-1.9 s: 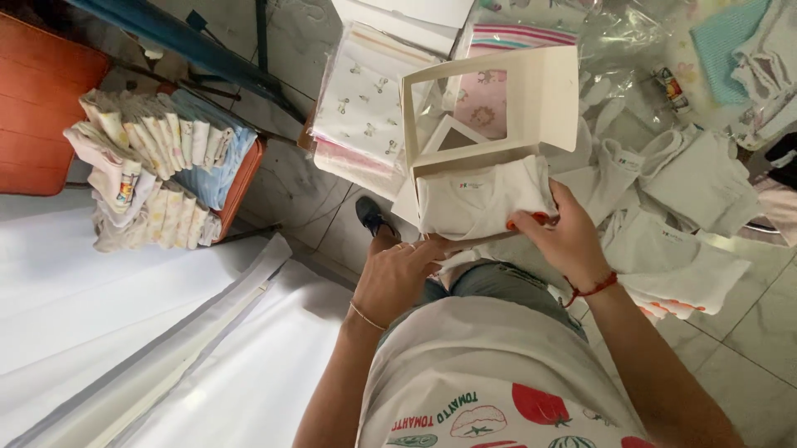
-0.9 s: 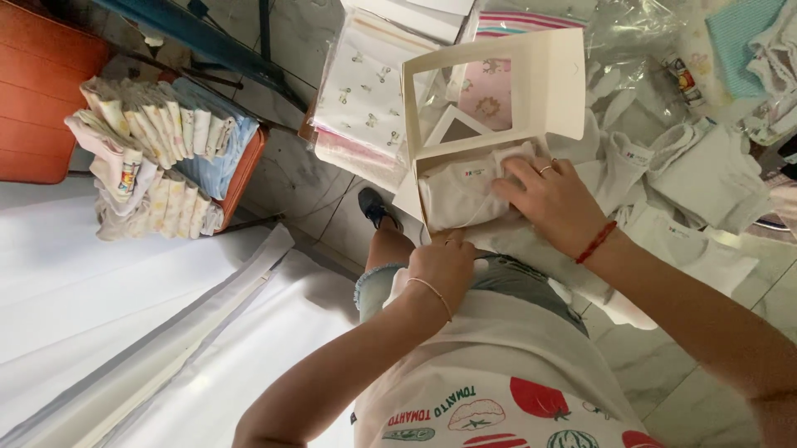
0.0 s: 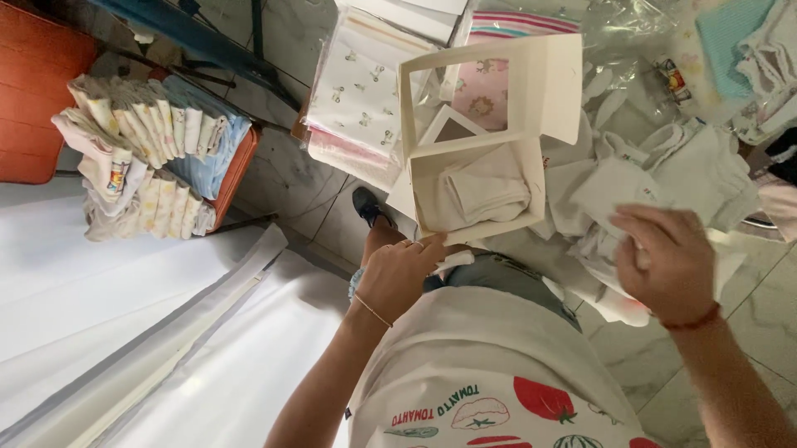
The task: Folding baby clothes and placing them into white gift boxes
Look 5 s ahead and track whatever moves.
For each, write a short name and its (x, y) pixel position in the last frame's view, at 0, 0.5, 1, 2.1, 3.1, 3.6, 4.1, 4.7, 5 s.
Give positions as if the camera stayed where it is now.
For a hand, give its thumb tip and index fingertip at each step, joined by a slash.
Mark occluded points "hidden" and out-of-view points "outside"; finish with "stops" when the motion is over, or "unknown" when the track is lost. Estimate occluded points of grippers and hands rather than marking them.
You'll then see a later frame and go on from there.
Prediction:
white baby shirt with orange print: (629, 205) (641, 214) (641, 214) (641, 214) (641, 214) (641, 214) (643, 212) (661, 191) (715, 175)
folded white baby pants: (486, 189) (472, 192) (539, 174) (619, 187) (483, 179) (489, 168) (488, 183) stops
white baby cloth with red lettering: (455, 260) (455, 260) (455, 260) (455, 260) (455, 260) (463, 266) (477, 276) (482, 287) (448, 300)
left hand: (418, 266)/(440, 242) (427, 261)/(437, 260) (443, 267)/(445, 257) (420, 263)/(434, 259) (446, 250)/(450, 255) (448, 256)/(449, 258) (440, 266)/(444, 259) (468, 252)/(468, 253) (433, 266)/(436, 264)
right hand: (630, 236)/(613, 220) (486, 197)/(480, 168) (603, 184)/(618, 143) (636, 207)/(664, 234) (442, 206)/(438, 166) (444, 211)/(428, 187) (621, 223)/(638, 186) (667, 204)/(666, 173) (732, 195)/(770, 152)

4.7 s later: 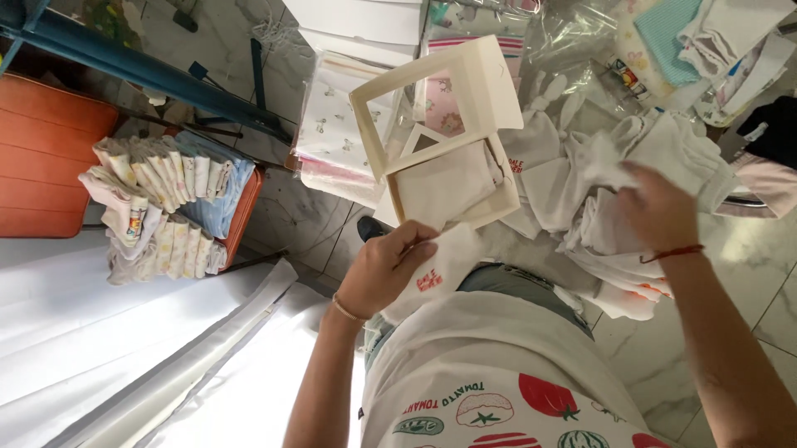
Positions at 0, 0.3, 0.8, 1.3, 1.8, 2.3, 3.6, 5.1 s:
white baby shirt with orange print: (623, 180) (639, 152) (446, 190) (448, 188) (460, 153) stops
white baby cloth with red lettering: (436, 271) (413, 290) (392, 299) (400, 292) (449, 260) (459, 198) (457, 194) (475, 209)
left hand: (430, 247)/(432, 248) (403, 265)/(408, 264) (393, 275)/(396, 266) (400, 272)/(404, 258) (449, 237)/(456, 226) (413, 213)/(414, 177) (421, 219)/(400, 178) (437, 235)/(430, 223)
right hand: (630, 191)/(624, 164) (659, 168)/(683, 126) (437, 212)/(424, 194) (436, 236)/(417, 218) (481, 221)/(457, 195) (485, 173)/(488, 177) (496, 181)/(507, 170) (522, 192)/(515, 192)

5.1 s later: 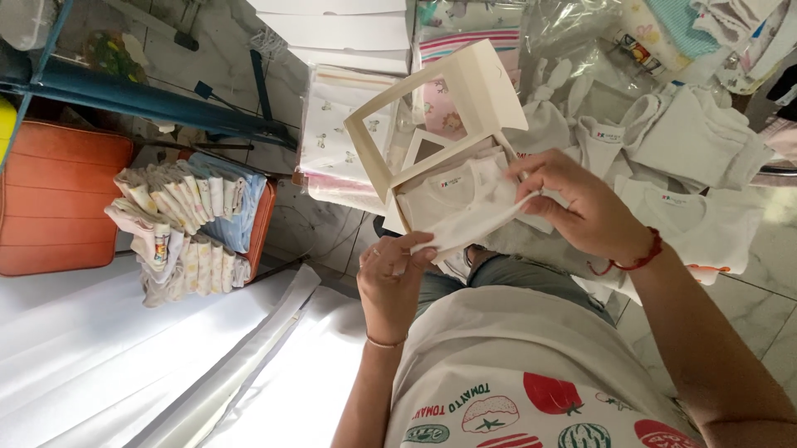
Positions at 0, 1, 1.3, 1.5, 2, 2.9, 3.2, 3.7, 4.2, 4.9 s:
white gift box with window: (445, 159) (444, 159) (445, 158) (436, 156) (427, 156) (426, 152) (429, 151) (430, 147) (436, 145) (437, 144)
white baby cloth with red lettering: (473, 224) (458, 206) (459, 206) (461, 198) (454, 199) (449, 192) (450, 191) (440, 190) (443, 192) (463, 227)
left hand: (440, 250)/(431, 238) (411, 206)/(408, 195) (410, 202)/(411, 209) (412, 201)/(410, 206) (415, 206)/(406, 216) (428, 217)/(406, 194) (430, 236)/(410, 203) (402, 221)/(392, 190) (418, 219)/(403, 191) (430, 250)/(417, 249)
right hand: (522, 201)/(515, 201) (497, 176)/(488, 165) (502, 159)/(491, 157) (494, 147)/(491, 145) (483, 144)/(484, 156) (472, 161)/(472, 147) (484, 151)/(466, 132) (482, 149)/(477, 141) (468, 194)/(474, 154) (499, 220)/(493, 211)

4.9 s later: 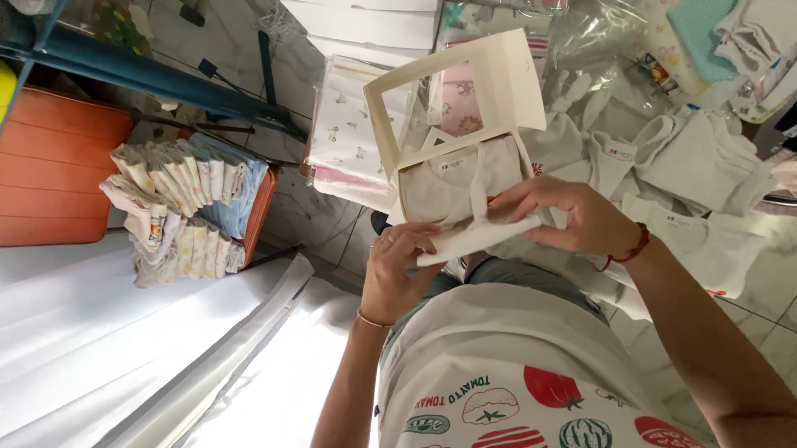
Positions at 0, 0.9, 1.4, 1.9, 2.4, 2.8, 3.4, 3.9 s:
white gift box with window: (456, 149) (456, 149) (458, 151) (462, 148) (474, 186) (478, 203) stops
white baby shirt with orange print: (461, 183) (461, 183) (461, 183) (469, 161) hidden hidden hidden hidden
white baby cloth with red lettering: (479, 236) (469, 212) (467, 202) (469, 199) (470, 213) (467, 206) stops
left hand: (443, 256)/(431, 255) (436, 216)/(425, 200) (420, 201)/(417, 192) (418, 211)/(426, 207) (387, 211)/(382, 147) (402, 224)/(430, 214) (396, 230)/(400, 224) (422, 230)/(375, 217)
right hand: (516, 233)/(510, 223) (494, 195)/(500, 189) (492, 193)/(496, 153) (542, 175)/(529, 171) (539, 182)/(522, 112) (538, 184)/(515, 177) (521, 236)/(517, 200) (526, 256)/(523, 214)

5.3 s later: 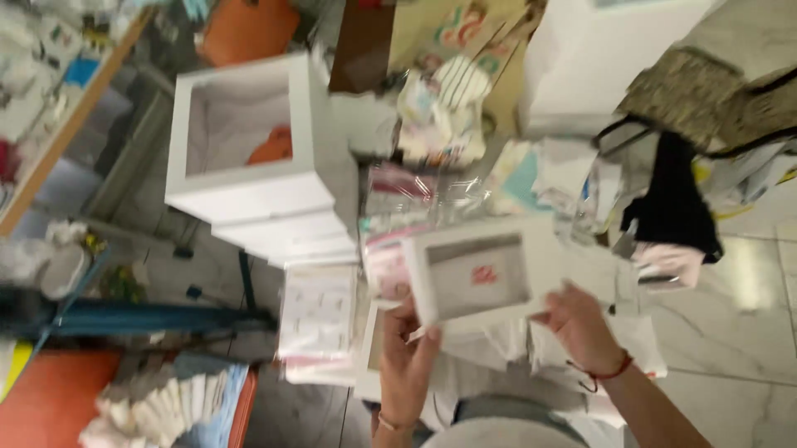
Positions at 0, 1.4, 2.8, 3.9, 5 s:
white gift box with window: (386, 351) (396, 355) (402, 387) (409, 378) (428, 381)
left hand: (432, 330)/(418, 300) (418, 393)/(361, 352) (390, 398)/(323, 373) (394, 357)/(375, 334) (358, 393)/(395, 373)
right hand: (549, 312)/(560, 300) (552, 121)/(549, 127) (394, 366)/(385, 348) (427, 427)/(423, 421) (476, 366)/(466, 349)

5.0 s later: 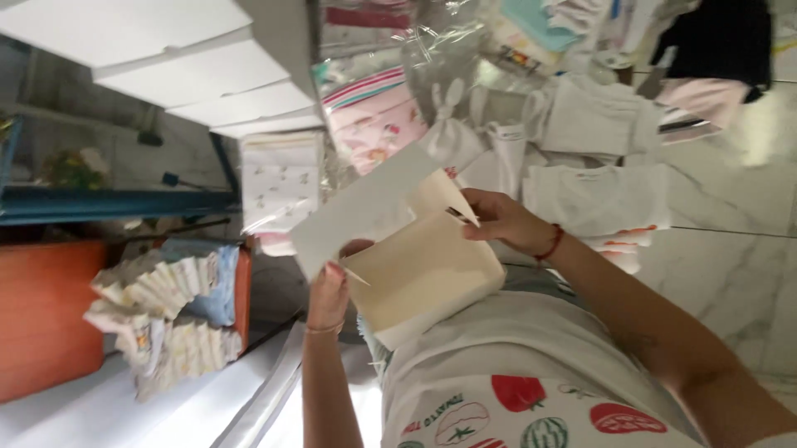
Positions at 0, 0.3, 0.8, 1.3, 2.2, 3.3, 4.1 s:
white gift box with window: (401, 246) (399, 246) (394, 231) (351, 209) (354, 202) (327, 204) (327, 204)
folded white baby pants: (595, 118) (595, 118) (595, 118) (596, 126) (591, 132) (642, 190) (432, 186)
left hand: (322, 260)/(369, 241) (300, 253)/(370, 235) (332, 284)/(343, 255) (350, 248)/(324, 240) (344, 247)/(327, 236) (504, 236)/(497, 190) (381, 200)/(380, 181)
right hand: (457, 229)/(447, 212) (448, 211)/(450, 220) (439, 209)/(434, 169) (645, 123)/(647, 99) (652, 133)/(673, 132) (675, 170)/(656, 134) (447, 209)/(438, 171)

